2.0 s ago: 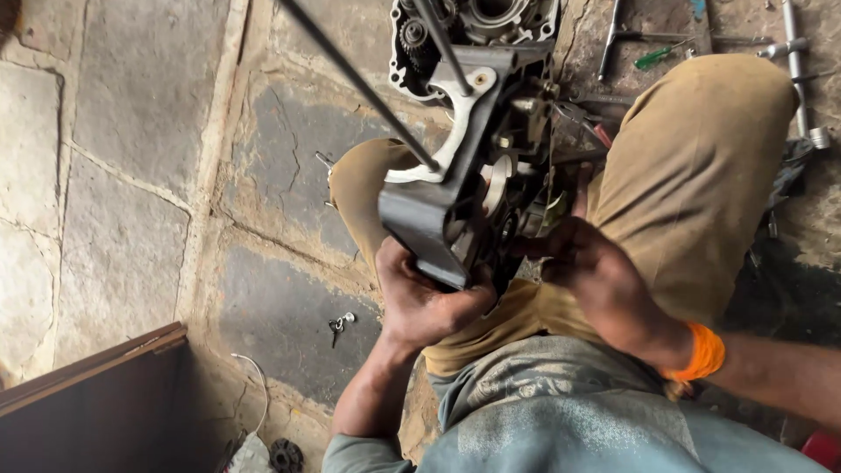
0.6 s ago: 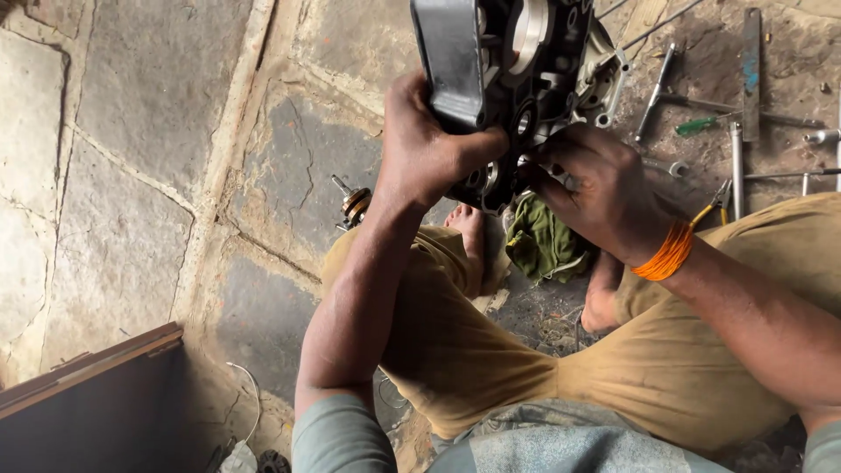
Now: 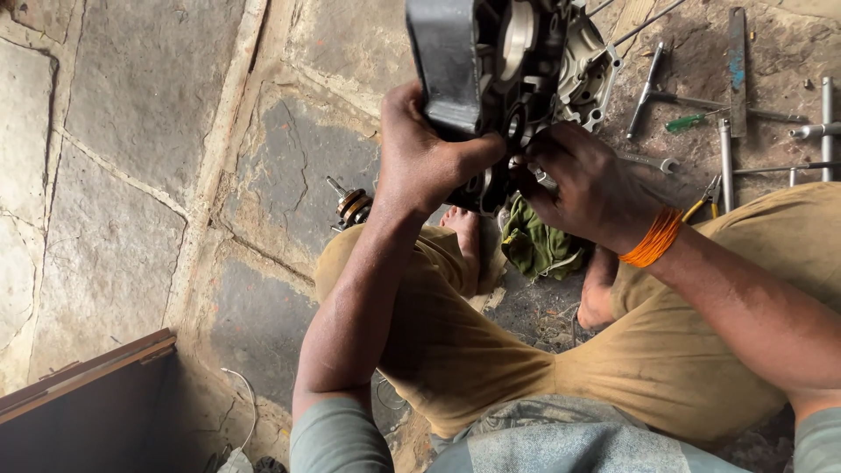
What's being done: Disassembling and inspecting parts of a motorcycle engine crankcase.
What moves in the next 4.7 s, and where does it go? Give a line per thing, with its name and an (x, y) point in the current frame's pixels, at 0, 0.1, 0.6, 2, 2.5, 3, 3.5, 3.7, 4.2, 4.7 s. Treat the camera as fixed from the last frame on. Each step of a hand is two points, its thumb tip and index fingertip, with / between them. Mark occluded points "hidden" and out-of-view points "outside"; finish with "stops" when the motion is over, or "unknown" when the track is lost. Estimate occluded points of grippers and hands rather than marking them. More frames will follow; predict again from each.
black crankcase half with two long studs: (497, 81) (495, 79) (475, 75) outside outside outside outside outside outside outside
orange oil can with long spout: hidden hidden hidden hidden outside outside (676, 8) (601, 7) outside outside
left hand: (498, 138)/(490, 111) (497, 137)/(487, 108) (478, 136)/(466, 107) (416, 19)/outside outside outside outside outside outside outside
right hand: (523, 183)/(525, 156) (522, 180)/(524, 155) (532, 161)/(540, 149) (569, 129)/(574, 118) (617, 81)/(622, 83) (693, 94)/(693, 96) (687, 29)/(697, 30) (608, 29)/(626, 35) outside outside

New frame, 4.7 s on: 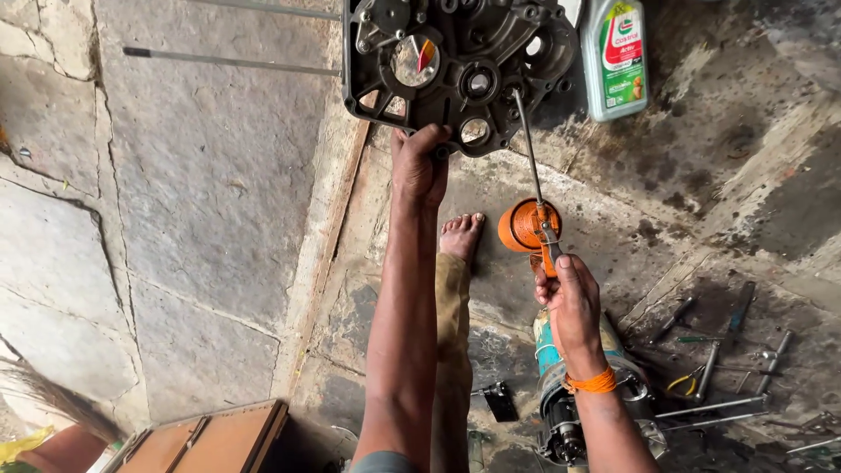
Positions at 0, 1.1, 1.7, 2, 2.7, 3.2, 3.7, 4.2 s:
black crankcase half with two long studs: (457, 63) (426, 62) (456, 60) (458, 74) (450, 106) (451, 111) stops
orange oil can with long spout: (530, 227) (517, 226) (542, 235) (546, 240) (545, 257) (554, 264) (554, 272) (549, 267)
left hand: (444, 131)/(437, 115) (421, 134)/(411, 109) (444, 137)/(435, 120) (447, 151)/(439, 132) (449, 177)/(429, 147) (451, 183)/(432, 156) stops
right hand: (569, 259)/(549, 267) (553, 251)/(538, 259) (578, 267)/(558, 274) (573, 278)/(555, 287) (576, 299)/(559, 304) (577, 311)/(563, 321) (586, 314)/(566, 317) (587, 309)/(565, 318)

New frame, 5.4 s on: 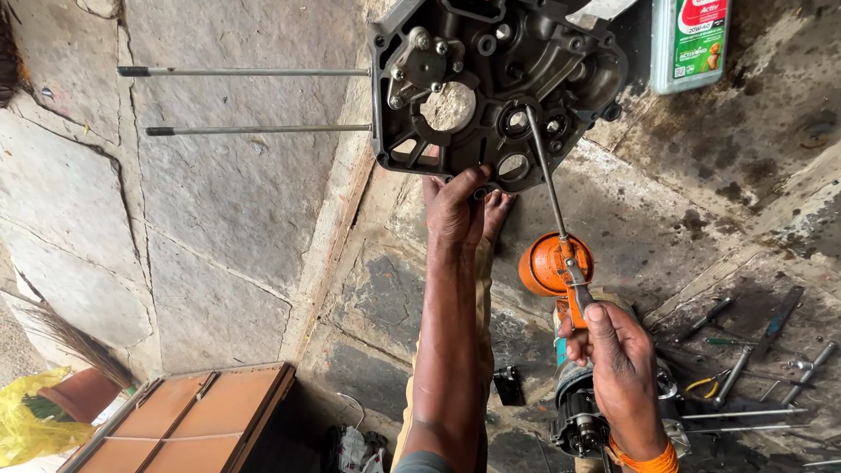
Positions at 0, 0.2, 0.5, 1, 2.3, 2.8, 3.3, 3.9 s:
black crankcase half with two long studs: (493, 89) (494, 89) (497, 91) (499, 89) (500, 97) (704, 217) (746, 324) (552, 355)
orange oil can with long spout: (556, 267) (551, 270) (548, 270) (558, 281) (686, 205) (714, 172) (828, 294) (828, 294)
left hand: (481, 172)/(458, 134) (483, 173)/(455, 131) (485, 173)/(455, 134) (485, 175)/(462, 132) (472, 168)/(477, 171) (651, 288)/(661, 242) (682, 391)/(708, 332) (536, 406)/(538, 372)
right hand: (597, 310)/(572, 312) (594, 315)/(569, 320) (599, 314)/(571, 316) (600, 327)/(575, 331) (671, 215)/(678, 219) (653, 199)/(675, 189) outside outside

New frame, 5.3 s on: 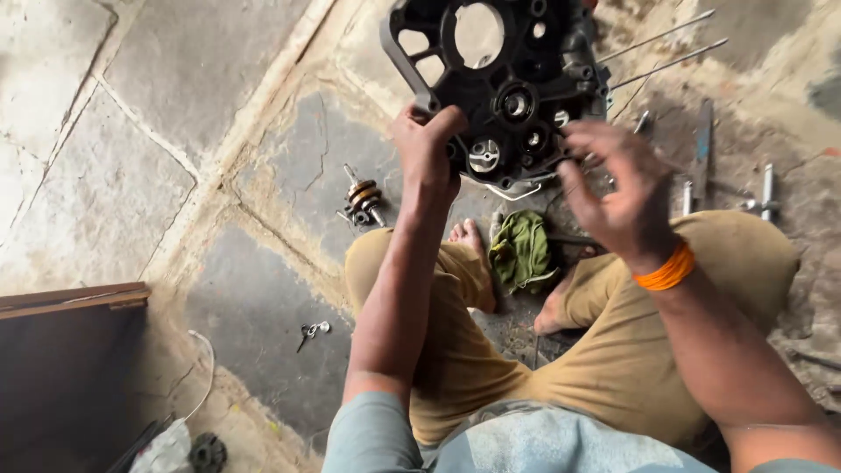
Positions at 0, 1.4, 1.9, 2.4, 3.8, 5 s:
black crankcase half with two long studs: (499, 76) (628, 29) (594, 13) (591, 26) (582, 35) (594, 38)
left hand: (459, 114)/(450, 111) (584, 116)/(561, 45) (547, 90)/(541, 47) (551, 92)/(543, 55) (546, 96)/(538, 59) (554, 105)/(548, 68)
right hand: (567, 158)/(576, 143) (599, 156)/(578, 129) (610, 150)/(590, 107) (634, 137)/(607, 124) (595, 142)/(608, 120) (593, 161)/(604, 138)

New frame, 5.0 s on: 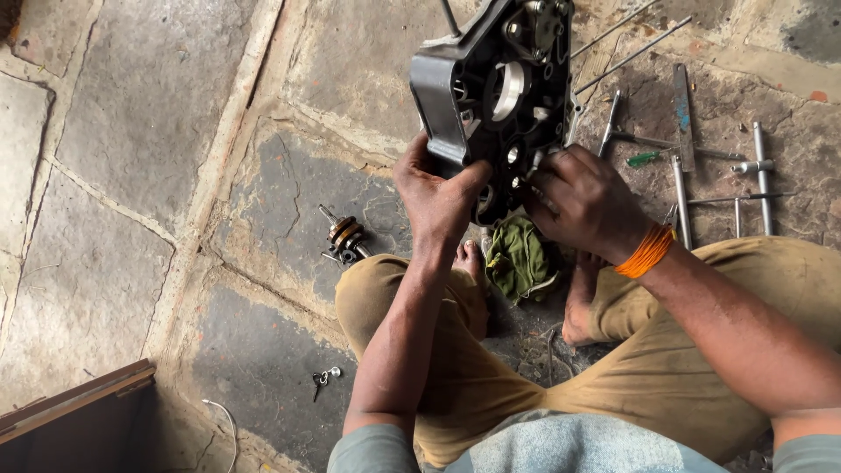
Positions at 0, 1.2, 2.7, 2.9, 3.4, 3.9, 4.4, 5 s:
black crankcase half with two long studs: (497, 105) (502, 107) (503, 108) (503, 109) (503, 110) (502, 111) (511, 113) (527, 83)
left hand: (480, 162)/(467, 133) (485, 165)/(473, 136) (487, 164)/(475, 136) (487, 164)/(474, 135) (486, 164)/(474, 136) (484, 164)/(474, 137) (490, 167)/(481, 139) (505, 166)/(479, 131)
right hand: (531, 200)/(534, 178) (525, 206)/(522, 180) (531, 202)/(540, 193) (529, 208)/(531, 189) (528, 205)/(533, 190) (525, 207)/(531, 188) (537, 178)/(548, 168) (533, 174)/(539, 182)

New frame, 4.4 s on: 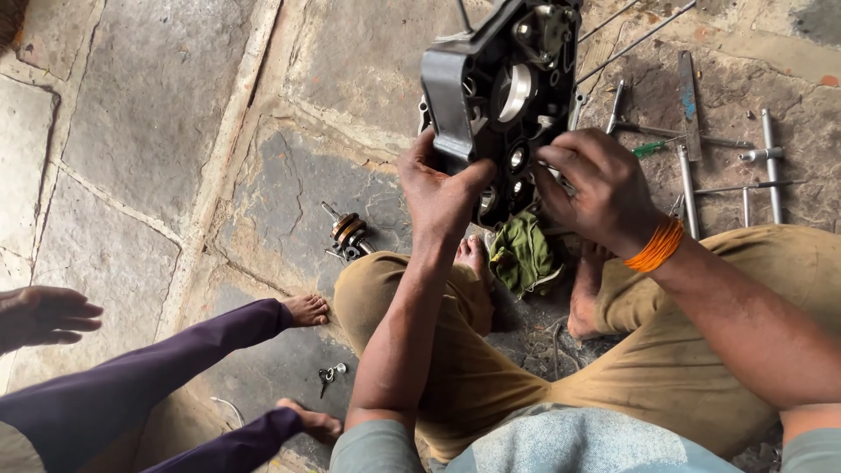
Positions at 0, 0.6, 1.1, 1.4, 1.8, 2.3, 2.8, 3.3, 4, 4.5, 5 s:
black crankcase half with two long studs: (505, 105) (520, 74) (513, 72) (505, 68) (505, 63) (462, 90) (473, 82) (463, 82) (467, 84) (458, 87) (455, 86)
left hand: (486, 161)/(475, 133) (501, 159)/(473, 125) (499, 159)/(461, 108) (501, 153)/(465, 101) (504, 145)/(459, 104) (449, 152)/(432, 123) (460, 154)/(443, 121) (452, 151)/(435, 123) (454, 152)/(437, 125) (447, 152)/(428, 124) (446, 151)/(429, 125)
right hand: (534, 170)/(544, 159) (530, 166)/(537, 174) (523, 159)/(545, 163) (527, 142)/(542, 146) (525, 148)/(537, 146) (531, 178)/(514, 144) (539, 165)/(527, 133) (535, 175)/(519, 139) (523, 190)/(509, 135) (512, 199)/(509, 135) (508, 199)/(508, 133)

